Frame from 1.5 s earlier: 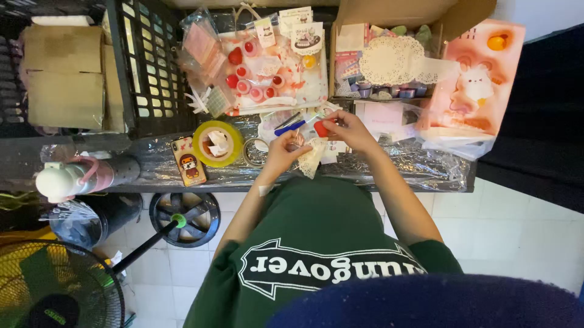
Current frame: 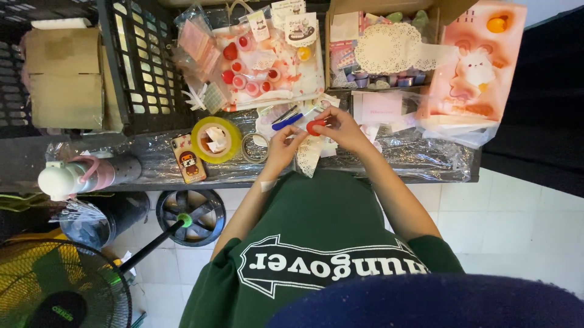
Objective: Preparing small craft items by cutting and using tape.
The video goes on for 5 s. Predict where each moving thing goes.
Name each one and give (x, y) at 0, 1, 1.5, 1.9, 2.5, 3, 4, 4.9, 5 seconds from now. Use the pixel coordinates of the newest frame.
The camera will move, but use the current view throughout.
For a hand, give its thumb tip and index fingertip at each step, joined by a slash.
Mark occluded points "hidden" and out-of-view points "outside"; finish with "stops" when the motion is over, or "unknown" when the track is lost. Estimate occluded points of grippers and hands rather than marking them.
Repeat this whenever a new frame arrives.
small red heart-shaped craft piece: (315, 128) (320, 131) (322, 131) (336, 138) (337, 149) (338, 145) (334, 135) (326, 122) (323, 123)
small clear bag with white doily insert: (308, 153) (310, 161) (311, 165) (307, 158) (297, 158) (303, 155) (306, 160) stops
left hand: (305, 135)/(303, 135) (312, 149)/(313, 140) (311, 149)/(312, 144) (306, 136)/(306, 134) (309, 133)/(310, 134) (304, 129)/(306, 134) (305, 135)/(308, 137) (304, 134)/(300, 130) (307, 137)/(303, 134)
right hand: (316, 129)/(319, 121) (323, 122)/(322, 124) (323, 125)/(324, 124) (331, 141)/(317, 139) (329, 152)/(311, 151) (331, 145)/(315, 144) (325, 148)/(314, 138) (332, 122)/(321, 117) (328, 125)/(319, 115)

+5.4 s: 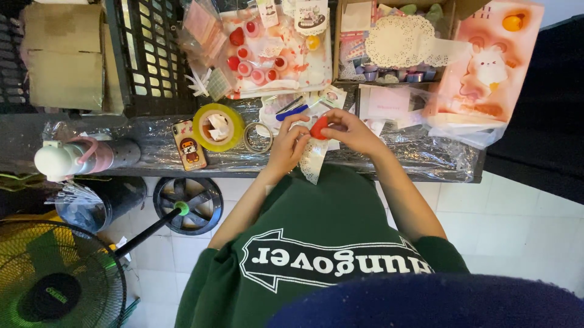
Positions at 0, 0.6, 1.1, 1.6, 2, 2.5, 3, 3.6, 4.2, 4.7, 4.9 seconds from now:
small red heart-shaped craft piece: (320, 128) (317, 140) (316, 128) (312, 137) (309, 143) (311, 152) (309, 134) (300, 128) (293, 126) stops
small clear bag with white doily insert: (312, 159) (310, 163) (306, 155) (306, 157) (304, 157) (305, 160) (302, 140) (304, 134) (302, 129) stops
left hand: (308, 137)/(306, 135) (309, 138)/(304, 122) (300, 131)/(297, 122) (310, 146)/(314, 132) (309, 147)/(316, 135) (308, 142)/(318, 142) (286, 122)/(303, 119) (297, 131)/(299, 124) (300, 130)/(303, 127) (305, 133)/(310, 132) (311, 133)/(316, 131)
right hand: (324, 132)/(321, 121) (319, 143)/(318, 136) (314, 139)/(315, 124) (314, 143)/(315, 130) (316, 142)/(312, 135) (325, 144)/(315, 142) (322, 137)/(318, 134) (313, 131)/(312, 128) (308, 133)/(309, 122) (309, 133)/(309, 128) (315, 133)/(310, 125)

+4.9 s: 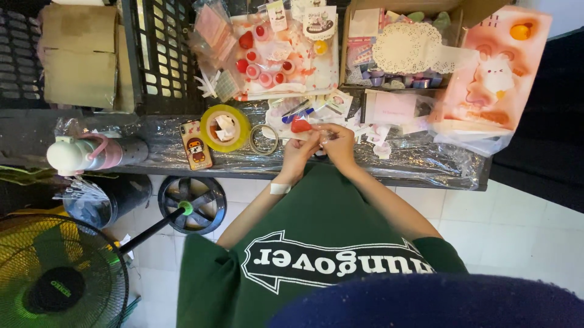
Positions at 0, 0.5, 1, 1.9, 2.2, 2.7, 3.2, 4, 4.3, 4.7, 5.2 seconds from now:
small red heart-shaped craft piece: (300, 126) (304, 123) (291, 121) (317, 146) (315, 145) (319, 136) (318, 143) (317, 145) (316, 145) (318, 146) (313, 144)
small clear bag with white doily insert: (304, 130) (309, 132) (305, 122) (318, 137) (319, 139) (321, 131) (322, 137) (321, 142) (320, 140) (320, 141) (315, 139)
left hand: (315, 135)/(320, 134) (296, 124)/(302, 119) (285, 124)/(287, 114) (307, 135)/(304, 126) (306, 130)/(307, 125) (306, 140)/(306, 137) (308, 131)/(309, 126) (302, 128)/(307, 127) (306, 130)/(304, 123) (309, 133)/(310, 128) (303, 131)/(306, 127)
right hand: (319, 135)/(314, 127) (315, 131)/(315, 126) (342, 118)/(343, 111) (326, 128)/(329, 123) (321, 131)/(318, 124) (329, 122)/(324, 124) (325, 126)/(323, 123) (335, 128)/(329, 126) (329, 129)/(326, 123) stops

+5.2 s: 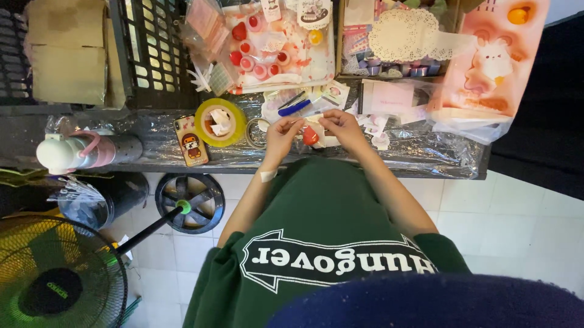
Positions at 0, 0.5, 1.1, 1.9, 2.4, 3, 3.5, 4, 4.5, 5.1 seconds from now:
small red heart-shaped craft piece: (310, 137) (302, 129) (301, 128) (268, 124) (276, 128) (300, 130) stops
small clear bag with white doily insert: (312, 131) (303, 125) (302, 123) (270, 120) (277, 123) (300, 125) (302, 121) (307, 121) stops
left hand: (300, 123)/(302, 119) (292, 117)/(293, 114) (287, 118)/(291, 115) (254, 119)/(255, 114) (259, 122)/(261, 117) (290, 128)/(287, 112) (297, 130)/(296, 125) (302, 136)/(300, 121) (302, 138)/(300, 128) (302, 138)/(298, 121)
right hand: (322, 119)/(322, 117) (312, 111)/(310, 108) (312, 111)/(309, 105) (310, 139)/(311, 130) (301, 130)/(303, 124) (306, 113)/(307, 112) (311, 110)/(305, 102) (315, 105)/(315, 107) (317, 104)/(315, 104) (319, 105)/(316, 101)

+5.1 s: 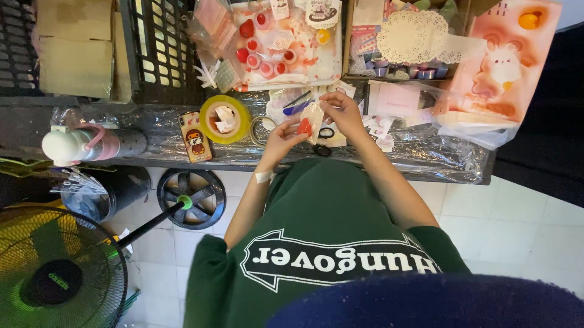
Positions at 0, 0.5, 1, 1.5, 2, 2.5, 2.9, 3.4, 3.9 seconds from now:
small red heart-shaped craft piece: (305, 128) (299, 124) (300, 133) (280, 135) (266, 136) (279, 133) (288, 127) (304, 130) (307, 132)
small clear bag with white doily insert: (310, 120) (302, 113) (303, 123) (280, 126) (264, 126) (282, 124) (292, 118) (305, 127) (308, 129)
small printed label card: (342, 90) (342, 90) (342, 90) (342, 90) (342, 90) (331, 88) (335, 86) (312, 106) (317, 113)
left hand: (305, 136)/(301, 120) (301, 131)/(295, 117) (296, 127)/(295, 119) (274, 129)/(274, 124) (258, 130)/(260, 128) (276, 124)/(275, 114) (284, 117)/(283, 104) (292, 117)/(293, 113) (291, 116)/(294, 107)
right hand: (323, 104)/(320, 100) (308, 135)/(305, 126) (309, 141)/(306, 133) (328, 138)/(329, 127) (336, 114)/(335, 106) (331, 100)/(340, 78) (340, 86)/(345, 85) (316, 101)/(314, 96) (320, 110)/(318, 100)

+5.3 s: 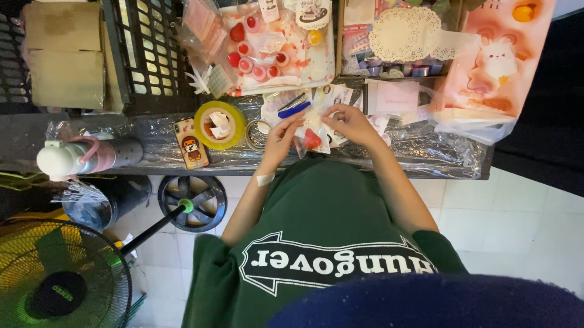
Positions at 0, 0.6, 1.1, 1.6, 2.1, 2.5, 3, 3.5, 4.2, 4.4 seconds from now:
small red heart-shaped craft piece: (312, 139) (311, 142) (309, 141) (309, 142) (320, 142) (315, 138) (312, 137) (310, 132) (320, 128) (357, 118)
small clear bag with white doily insert: (312, 134) (312, 139) (312, 138) (312, 137) (315, 137) (315, 134) (313, 132) (310, 129) (319, 124) (358, 115)
small printed label card: (327, 122) (327, 130) (327, 130) (332, 125) (319, 115) (313, 115) (310, 114) (307, 110) (299, 110) (290, 110)
left hand: (296, 125)/(302, 114) (290, 122)/(301, 123) (301, 127)/(299, 116) (300, 127)/(302, 125) (305, 126)/(310, 124) (300, 123)/(303, 119) (301, 124)/(303, 118) (298, 120)/(300, 116) (294, 119)/(299, 117) (287, 118)/(291, 117)
right hand: (326, 121)/(325, 118) (322, 127)/(322, 124) (325, 118)/(326, 114) (329, 115)/(327, 111) (317, 104)/(322, 96) (318, 117)/(323, 104) (318, 121)/(320, 115) (321, 116)/(322, 115) (326, 114)/(326, 111) (365, 107)/(366, 103)

